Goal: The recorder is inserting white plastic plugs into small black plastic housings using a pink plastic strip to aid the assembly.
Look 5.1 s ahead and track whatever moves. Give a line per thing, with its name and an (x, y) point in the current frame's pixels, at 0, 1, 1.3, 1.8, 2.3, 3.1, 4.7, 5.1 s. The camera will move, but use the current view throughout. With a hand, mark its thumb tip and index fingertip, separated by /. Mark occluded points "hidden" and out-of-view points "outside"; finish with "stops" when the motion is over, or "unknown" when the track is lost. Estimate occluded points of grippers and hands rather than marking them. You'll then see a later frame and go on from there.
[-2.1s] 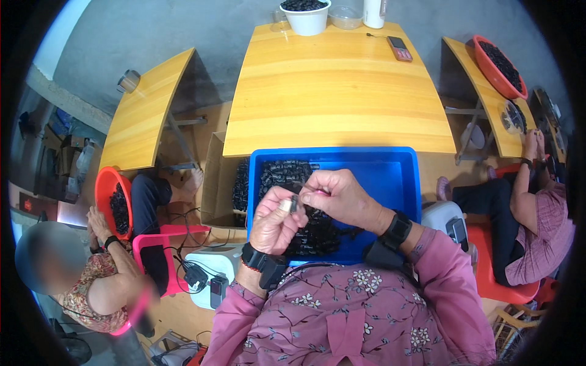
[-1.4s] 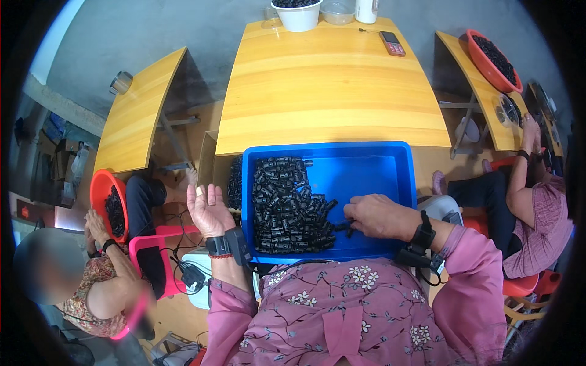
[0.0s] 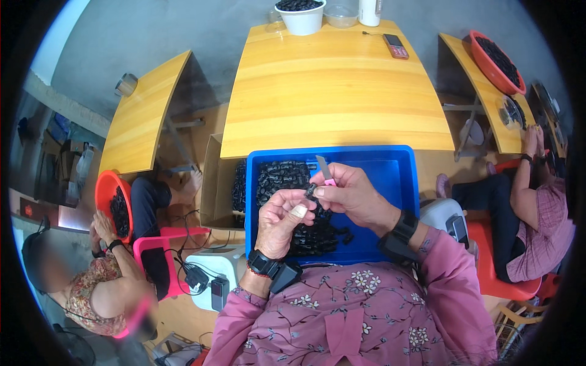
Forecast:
pink-handled utility knife: (329, 178) (320, 189) (323, 192) (320, 191) (321, 192) (310, 188) (297, 206) (296, 203)
small black plastic housing: (310, 192) (304, 203) (300, 201) (301, 198) (300, 199) (294, 199) (288, 197) (289, 197)
left hand: (302, 204)/(304, 194) (300, 207)/(301, 198) (292, 201)/(294, 196) (296, 203)/(298, 194) (294, 204)/(296, 199) (288, 204)/(293, 200) (279, 205)/(285, 195) (281, 206)/(285, 196)
right hand: (318, 192)/(314, 186) (310, 199)/(310, 204) (310, 201)/(310, 201) (308, 201)/(307, 206) (307, 200)/(309, 202) (315, 190)/(308, 195) (307, 213)/(297, 198) (306, 209)/(297, 197)

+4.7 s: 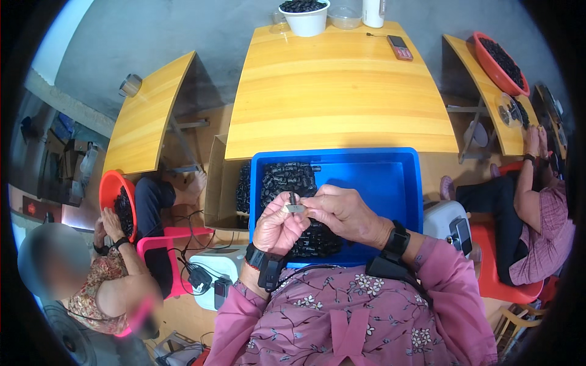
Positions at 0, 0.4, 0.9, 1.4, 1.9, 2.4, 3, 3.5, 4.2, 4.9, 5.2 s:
pink-handled utility knife: (301, 208) (301, 204) (302, 205) (301, 206) (301, 203) (311, 187) (340, 232) (335, 187) (325, 192) (326, 197) (321, 190)
left hand: (284, 207)/(290, 197) (286, 207)/(289, 197) (287, 208)/(289, 199) (284, 207)/(288, 196) (287, 205)/(288, 198) (275, 200)/(279, 194) (207, 195)/(203, 192) (295, 203)/(301, 198) (302, 204)/(306, 197) (301, 206)/(302, 202) (302, 207)/(304, 204)
right hand: (311, 214)/(302, 200) (310, 211)/(302, 198) (312, 209)/(304, 197) (311, 212)/(302, 200) (311, 208)/(303, 199) (319, 198)/(316, 188) (350, 234)/(350, 230) (330, 203)/(328, 204) (317, 201)/(313, 205) stops

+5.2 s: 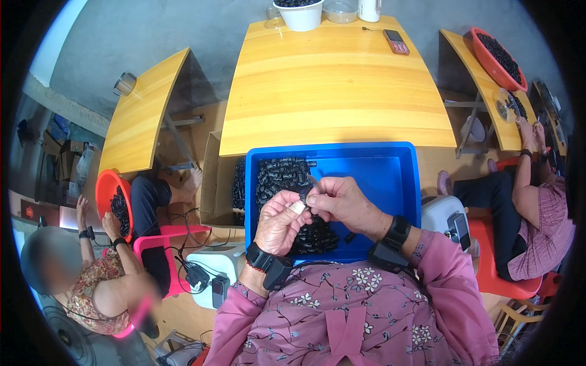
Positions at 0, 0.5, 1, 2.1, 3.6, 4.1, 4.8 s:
pink-handled utility knife: (316, 185) (304, 194) (301, 203) (300, 202) (315, 193) (306, 188) (298, 202)
left hand: (297, 203)/(298, 199) (290, 200)/(292, 195) (288, 205)/(290, 194) (286, 204)/(289, 197) (286, 200)/(289, 196) (293, 204)/(296, 199) (286, 205)/(288, 196)
right hand: (309, 198)/(311, 204) (313, 198)/(307, 191) (309, 208)/(301, 197) (309, 209)/(300, 194) (307, 202)/(304, 190) (307, 198)/(307, 198) (308, 207)/(303, 199)

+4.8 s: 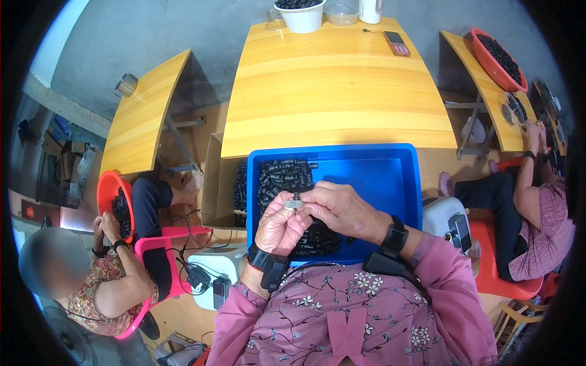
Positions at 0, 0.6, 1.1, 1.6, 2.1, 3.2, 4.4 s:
pink-handled utility knife: (300, 204) (319, 175) (341, 240) (338, 192) (320, 190) (314, 188) (304, 203)
small black plastic housing: (297, 198) (282, 198) hidden hidden hidden hidden hidden
small black plastic housing: (351, 240) (351, 240) (334, 226) (318, 211) (302, 197) (307, 202) (299, 198)
left hand: (288, 207)/(290, 197) (274, 197)/(280, 181) (198, 193)/(193, 191) (240, 190)/(243, 181) (301, 205)/(297, 198) (299, 206)/(307, 199) (290, 207)/(293, 197)
right hand: (310, 209)/(306, 201) (320, 191)/(319, 184) (353, 243)/(349, 234) (326, 207)/(329, 205) (312, 198)/(310, 201) (309, 200)/(303, 198) (313, 209)/(308, 203)

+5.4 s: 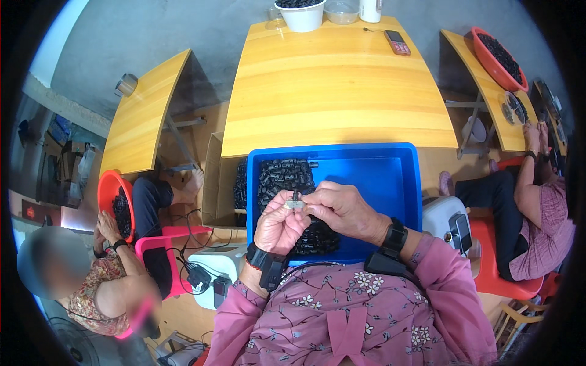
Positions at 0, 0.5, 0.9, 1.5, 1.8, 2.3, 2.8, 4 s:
pink-handled utility knife: (301, 204) (301, 201) (303, 196) (302, 199) (301, 201) (304, 200) (318, 192) (327, 177)
small black plastic housing: (296, 196) (297, 196) (298, 201) (297, 200) (297, 198) (297, 197) (303, 201) (250, 186)
left hand: (287, 204)/(291, 195) (289, 203)/(290, 196) (289, 202)/(291, 197) (289, 203)/(291, 197) (289, 201)/(291, 198) (287, 202)/(291, 199) (293, 204)/(299, 199) (242, 187)/(251, 185)
right hand: (311, 210)/(304, 201) (311, 207)/(306, 199) (315, 202)/(308, 194) (312, 205)/(305, 198) (310, 207)/(304, 199) (314, 204)/(309, 196) (310, 199)/(308, 194) (324, 184)/(325, 182)

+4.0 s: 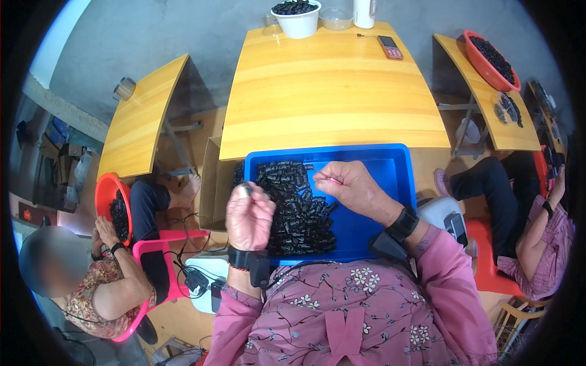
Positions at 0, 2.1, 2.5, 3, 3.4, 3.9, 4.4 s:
pink-handled utility knife: (322, 178) (320, 196) (315, 188) (316, 199) (308, 190) (307, 204) (298, 209)
small black plastic housing: hidden (304, 209) (304, 205) (302, 208) (301, 205) (293, 199) (293, 201)
left hand: (239, 189)/(248, 187) (295, 208)/(299, 205) (296, 206)/(303, 208) (293, 206)/(302, 205) (295, 206)/(303, 205) (286, 204)/(289, 199) (286, 206)/(288, 200)
right hand: (319, 186)/(320, 184) (312, 203)/(312, 206) (311, 200)/(311, 202) (308, 208)/(307, 201) (311, 199)/(307, 200) (308, 209)/(301, 202) (308, 212)/(303, 204)

